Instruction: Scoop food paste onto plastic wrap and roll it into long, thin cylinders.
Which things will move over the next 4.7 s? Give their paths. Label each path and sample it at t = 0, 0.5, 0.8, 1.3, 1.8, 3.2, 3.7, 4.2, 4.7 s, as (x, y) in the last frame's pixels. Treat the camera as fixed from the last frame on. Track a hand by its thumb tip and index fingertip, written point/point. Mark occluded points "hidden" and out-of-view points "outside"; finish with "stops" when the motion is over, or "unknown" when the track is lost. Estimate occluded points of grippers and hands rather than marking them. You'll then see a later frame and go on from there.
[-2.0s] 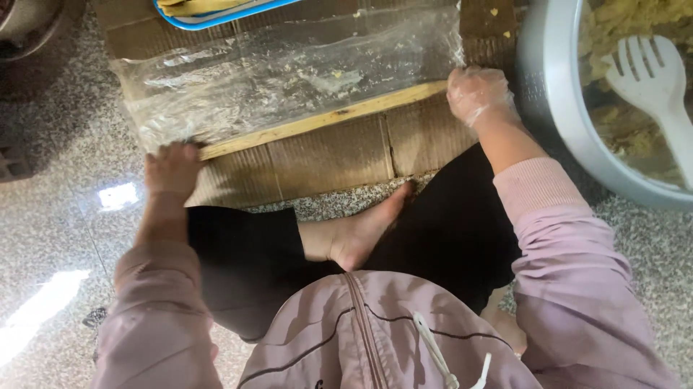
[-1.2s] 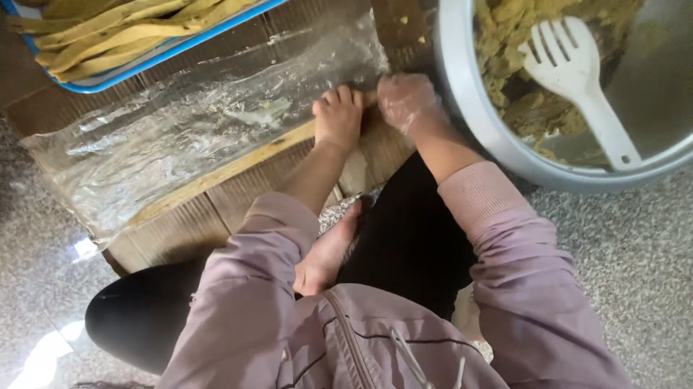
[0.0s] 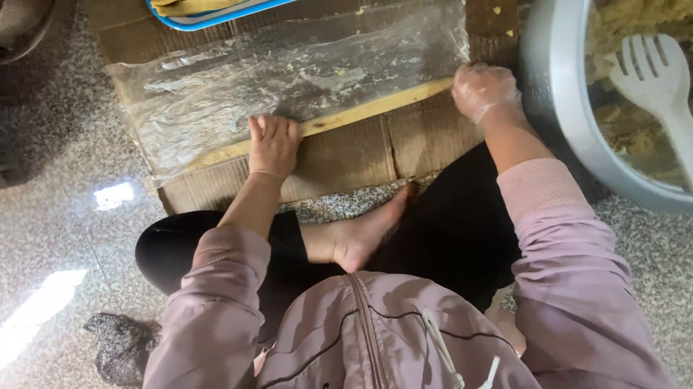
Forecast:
clear plastic wrap sheet: (298, 84) (296, 80) (296, 82) (310, 80) (256, 86) (216, 146) (240, 134) (273, 140) (266, 134)
small piece of yellow paste: hidden hidden hidden hidden hidden (207, 150) (217, 146) outside hidden
left hand: (284, 139)/(282, 124) (230, 151)/(229, 138) (209, 159)/(202, 151) (165, 127)/(142, 110) (162, 171)/(152, 165) (175, 245)/(179, 246) (185, 244)/(185, 244) (194, 258)/(191, 258) (152, 242)/(143, 243)
right hand: (464, 83)/(473, 82) (462, 78)/(477, 78) (464, 79)/(481, 75) (481, 95)/(491, 68) (329, 95)/(317, 82) (210, 166)/(204, 158) (213, 156)/(205, 148) outside (373, 156)/(362, 104)

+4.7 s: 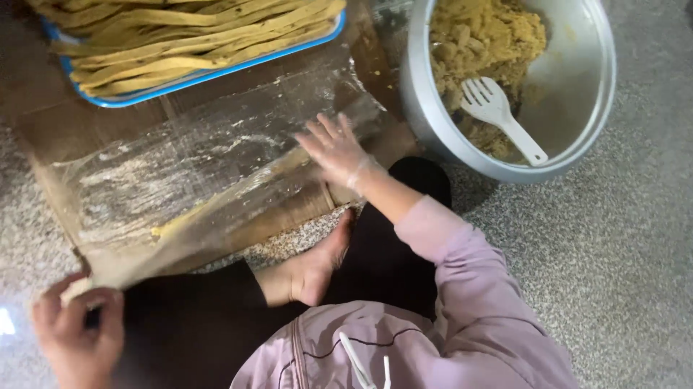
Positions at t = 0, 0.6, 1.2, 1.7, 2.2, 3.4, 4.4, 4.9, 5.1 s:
clear plastic wrap sheet: (227, 173) (205, 168) (209, 155) (226, 149) (227, 142) (208, 148) (222, 148) (232, 145) (233, 145)
long yellow paste strip: (265, 175) (255, 182) (249, 175) (256, 168) (248, 172) (244, 169) (259, 170) stops
left hand: (115, 298)/(107, 298) (248, 211)/(232, 183) (249, 179)/(243, 165) (216, 204)/(202, 201) (153, 250)/(113, 237) (209, 202)/(173, 194) (255, 182)/(239, 177) (204, 203)/(186, 200) (178, 219)/(160, 216)
right hand: (320, 179)/(303, 140) (286, 110)/(292, 116) (270, 167)/(255, 152) (275, 160)/(275, 154) (255, 187)/(258, 168) (360, 120)/(357, 98) (365, 124)/(371, 124) (365, 127)/(376, 122) (368, 126)/(376, 122)

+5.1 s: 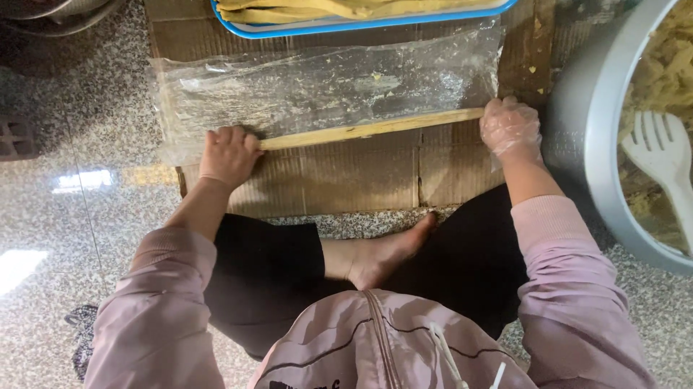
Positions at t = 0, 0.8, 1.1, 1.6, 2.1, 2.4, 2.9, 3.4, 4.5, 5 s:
clear plastic wrap sheet: (330, 92) (313, 92) (309, 95) (322, 89) (328, 90) (330, 89) (333, 83) (324, 120) (338, 57) (309, 64)
long yellow paste strip: (352, 132) (320, 133) (319, 134) (336, 128) (342, 130) (334, 131) (348, 129) (348, 129) (344, 103) (318, 120)
left hand: (257, 153)/(242, 145) (430, 132)/(428, 112) (431, 118)/(429, 106) (343, 134)/(331, 124) (262, 151)/(248, 145) (165, 187)/(139, 179) (229, 78)/(226, 68) (248, 187)/(225, 167) (145, 21)/outside (451, 94)/(463, 71)
right hand: (486, 113)/(499, 111) (475, 113)/(478, 113) (476, 116)/(482, 114) (481, 110)/(490, 110) (489, 106)/(495, 109) (499, 100)/(507, 105) (424, 49)/(429, 47) (431, 166)/(439, 129) unknown

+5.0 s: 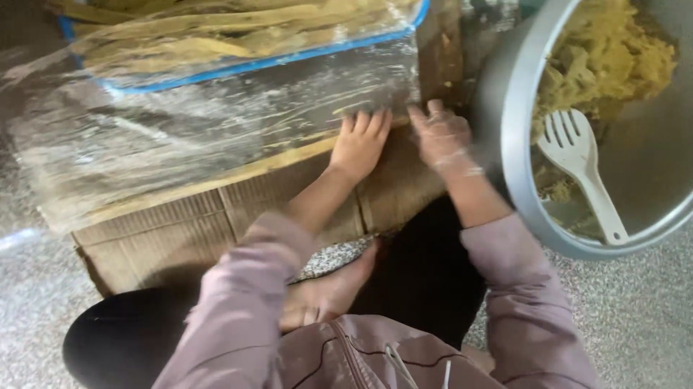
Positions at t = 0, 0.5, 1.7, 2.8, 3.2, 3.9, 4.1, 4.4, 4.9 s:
clear plastic wrap sheet: (233, 119) (244, 116) (249, 107) (253, 163) (262, 194) (245, 146) (250, 137) (252, 145) (274, 1)
long yellow paste strip: (254, 169) (251, 166) (264, 167) (263, 148) (260, 176) (254, 165) (259, 154) (257, 158) (270, 19)
left hand: (380, 134)/(387, 112) (332, 143)/(322, 137) (73, 189)/(43, 195) (125, 223)/(136, 218) (181, 268)/(145, 242) (91, 164)/(93, 166) (116, 159)/(108, 144) (121, 173)/(110, 159) (29, 21)/(21, 8)
right hand: (431, 136)/(414, 115) (418, 127)/(419, 122) (404, 118)/(421, 119) (389, 201)/(383, 188) (381, 197)/(386, 169) (374, 122)/(377, 109) (372, 108)/(376, 106) (381, 127)/(382, 114) outside

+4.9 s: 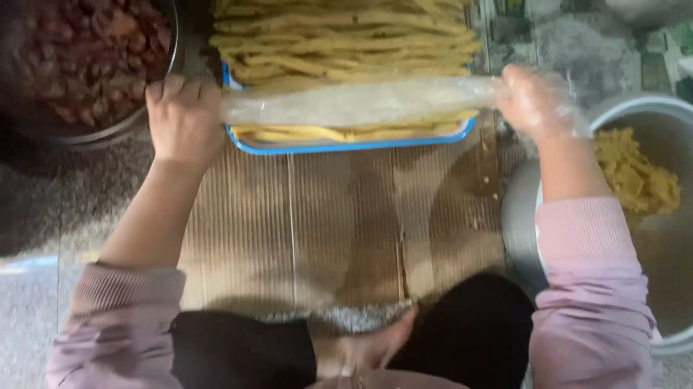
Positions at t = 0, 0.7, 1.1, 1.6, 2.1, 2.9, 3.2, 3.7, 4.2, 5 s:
clear plastic wrap sheet: (357, 103) (366, 32) (365, 19) (348, 149) (330, 189) (367, 187) (367, 187) (367, 187) (320, 206) (322, 216)
white slotted spatula: (607, 259) (607, 259) (607, 259) (607, 259) (607, 259) (615, 264) (584, 274) (594, 299) (622, 270) (374, 267)
scoop-sized lump of yellow paste: hidden hidden hidden hidden hidden hidden (501, 247) (516, 261) (568, 232) (342, 248)
left hand: (210, 101)/(210, 93) (232, 30)/(226, 32) (205, 30)/(206, 24) (239, 216)/(225, 202) (251, 274)/(232, 254) (529, 304)/(538, 235) (526, 307)/(538, 236) (524, 304)/(531, 235) (315, 314)/(312, 284) (322, 285)/(321, 286)
right hand: (507, 100)/(507, 89) (491, 15)/(489, 13) (520, 11)/(521, 4) (483, 192)/(493, 197) (534, 242)/(545, 249) (596, 264)/(598, 261) (571, 278)/(573, 282) (588, 303)/(576, 304) (636, 282)/(629, 283) (382, 272)/(380, 261)

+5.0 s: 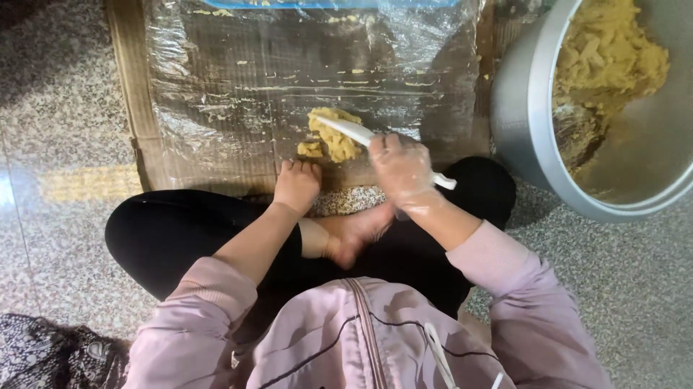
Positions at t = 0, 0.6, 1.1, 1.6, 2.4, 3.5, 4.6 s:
clear plastic wrap sheet: (314, 92) (313, 90) (314, 82) (312, 81) (323, 85) (319, 78) (323, 68)
white slotted spatula: (374, 140) (390, 136) (394, 154) (398, 145) (583, 126) (591, 141) (591, 141)
left hand: (313, 170)/(312, 172) (310, 172)/(308, 174) (310, 173)/(309, 174) (309, 176)/(308, 175) (320, 181)/(318, 176) (339, 202)/(342, 174) (360, 146)/(368, 120)
right hand: (381, 149)/(379, 137) (399, 149)/(396, 136) (400, 161)/(410, 167) (409, 150)/(413, 154) (575, 127)/(603, 130) (370, 169)/(366, 165) (377, 112)/(383, 116)

